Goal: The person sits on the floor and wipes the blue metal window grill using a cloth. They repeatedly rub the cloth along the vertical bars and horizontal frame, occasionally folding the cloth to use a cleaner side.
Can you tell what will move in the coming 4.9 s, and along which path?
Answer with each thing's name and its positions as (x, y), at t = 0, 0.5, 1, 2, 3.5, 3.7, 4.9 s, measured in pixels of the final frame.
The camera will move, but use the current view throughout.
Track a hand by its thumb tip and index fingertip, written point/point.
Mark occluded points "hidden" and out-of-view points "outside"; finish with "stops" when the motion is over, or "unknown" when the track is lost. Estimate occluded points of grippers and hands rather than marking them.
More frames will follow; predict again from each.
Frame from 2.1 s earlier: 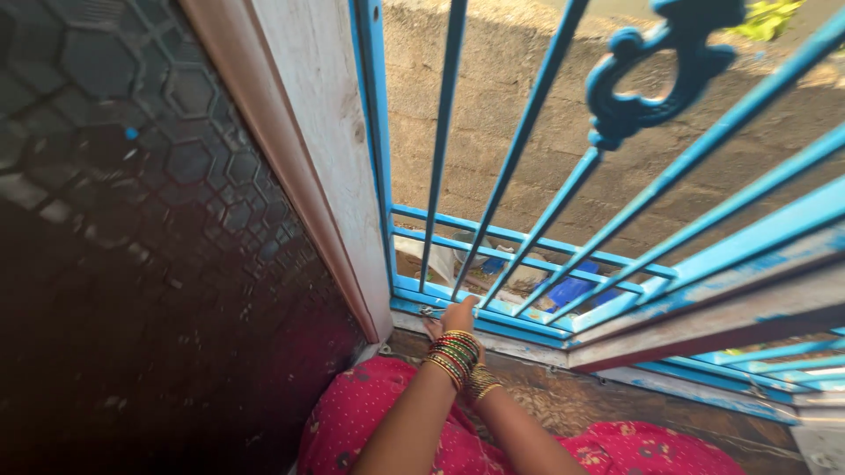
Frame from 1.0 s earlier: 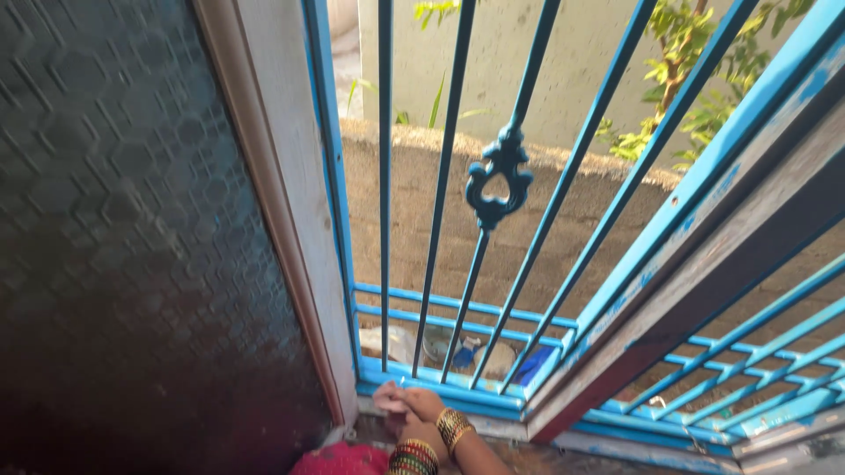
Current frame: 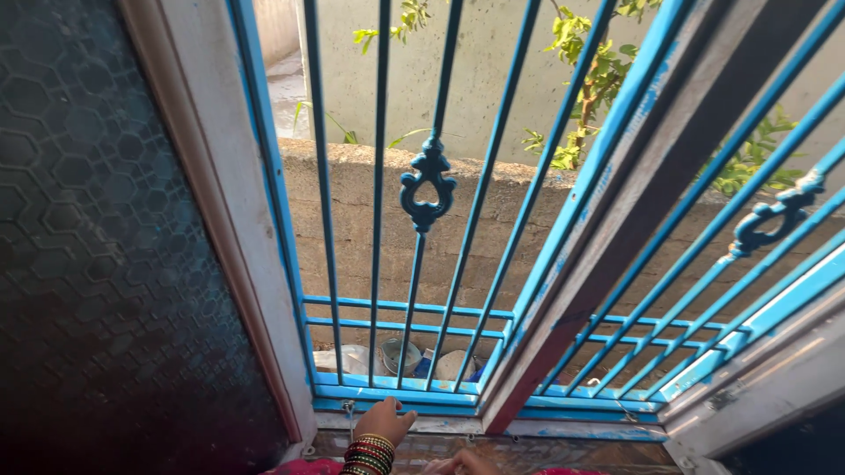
light pink cloth: (440, 467) outside (447, 461) (433, 457) stops
left hand: (414, 415)/(396, 413) (471, 462)/(477, 445) (454, 450)/(452, 441) outside outside outside outside/(659, 468)
right hand: (441, 469)/(442, 463) (495, 468)/(486, 454) (602, 471)/(598, 460) outside outside outside outside

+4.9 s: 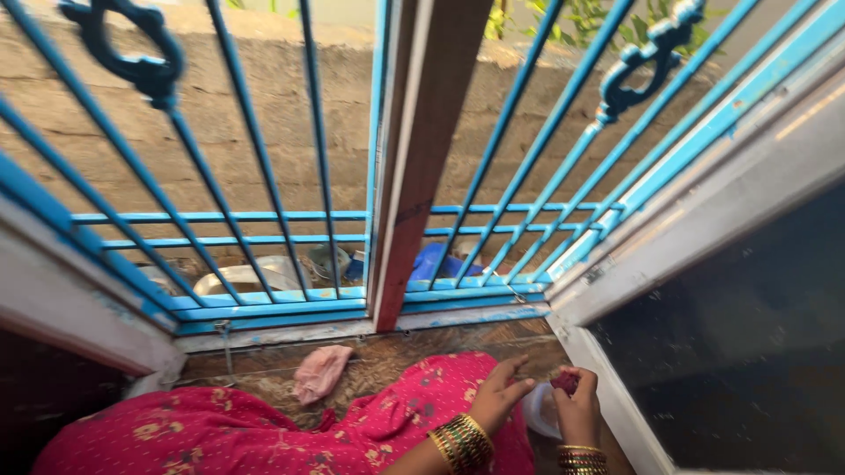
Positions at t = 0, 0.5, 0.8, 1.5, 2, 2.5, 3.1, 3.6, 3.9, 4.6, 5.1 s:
dark red cloth: (564, 383) (353, 361) (344, 384) (336, 392) (365, 359) (370, 372) (349, 382) (399, 373) (473, 249) outside outside
left hand: (527, 381)/(522, 358) (341, 369)/(339, 343) (337, 376)/(338, 370) (323, 358)/(309, 392) (332, 367)/(338, 366) (343, 384)/(348, 364) (352, 401)/(343, 383) (390, 423)/(398, 396) (403, 431)/(391, 364) outside (293, 20)/outside
right hand: (553, 383)/(568, 367) (359, 356)/(352, 350) (350, 379)/(351, 369) (339, 397)/(341, 388) (366, 378)/(370, 346) (377, 359)/(372, 345) (361, 379)/(355, 375) (423, 362)/(398, 352) (522, 240)/(500, 222) (316, 68)/outside outside

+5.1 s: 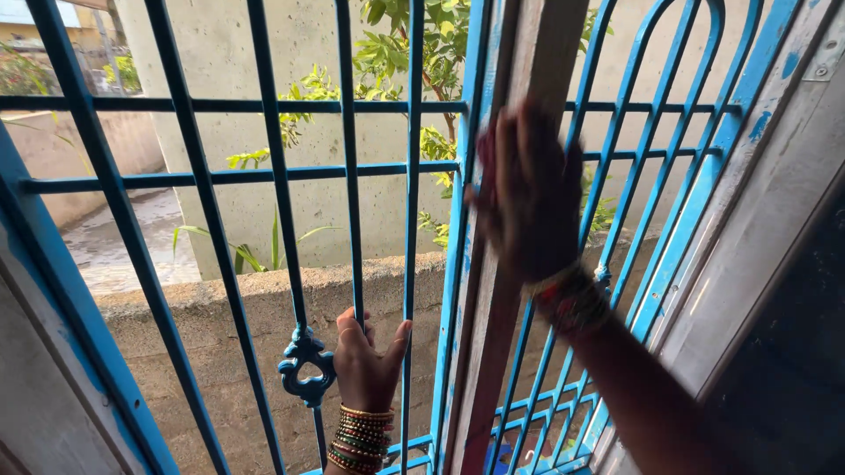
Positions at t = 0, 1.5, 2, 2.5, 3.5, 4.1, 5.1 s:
dark red cloth: (488, 156) (506, 247) outside (482, 455) (486, 410) outside outside
left hand: (406, 323)/(366, 316) (382, 318)/(364, 313) (390, 324)/(371, 317) (393, 331)/(374, 319) (385, 333)/(369, 323) (390, 333)/(364, 314) outside/(444, 418)
right hand: (468, 200)/(508, 132) (482, 278)/(532, 224) outside/(492, 453) (453, 378)/(483, 335) (468, 429)/(501, 387) outside outside

